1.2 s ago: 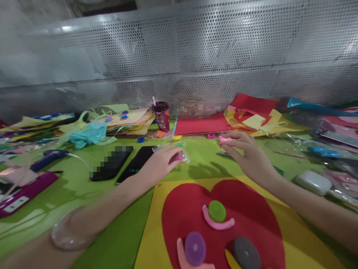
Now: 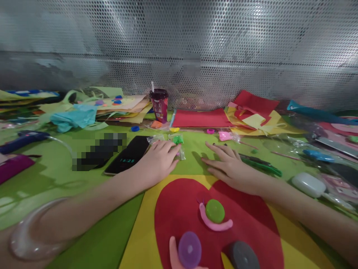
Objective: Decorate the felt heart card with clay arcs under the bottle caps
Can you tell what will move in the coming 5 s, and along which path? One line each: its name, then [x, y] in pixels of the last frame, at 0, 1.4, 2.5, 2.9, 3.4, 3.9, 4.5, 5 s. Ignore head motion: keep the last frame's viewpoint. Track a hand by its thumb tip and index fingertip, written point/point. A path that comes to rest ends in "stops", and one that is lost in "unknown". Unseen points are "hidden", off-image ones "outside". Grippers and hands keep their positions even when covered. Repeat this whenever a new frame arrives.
bag of purple clay: [178, 155] [166, 154] stops
green-handled scissors: [255, 162] [255, 162] [255, 162] [255, 162] [234, 152] [236, 153] [237, 151] [246, 139]
left hand: [178, 159]/[180, 145] [204, 182]/[205, 161] [207, 184]/[204, 163] [208, 180]/[205, 162] [208, 185]/[207, 165] [207, 180]/[206, 162] [208, 175]/[207, 162] [205, 173]/[204, 160]
right hand: [209, 169]/[201, 161] [216, 166]/[204, 165] [227, 149]/[219, 142] [234, 154]/[235, 156] [237, 155]/[238, 151] [236, 155]/[238, 152] [234, 155]/[236, 150] [235, 144]/[239, 142]

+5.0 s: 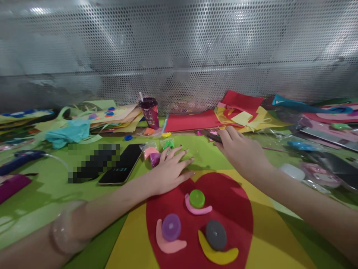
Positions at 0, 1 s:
green-handled scissors: [216, 138] [192, 163]
left hand: [193, 173]/[194, 161] [189, 172]/[186, 160]
right hand: [219, 143]/[223, 140] [224, 178]/[201, 166]

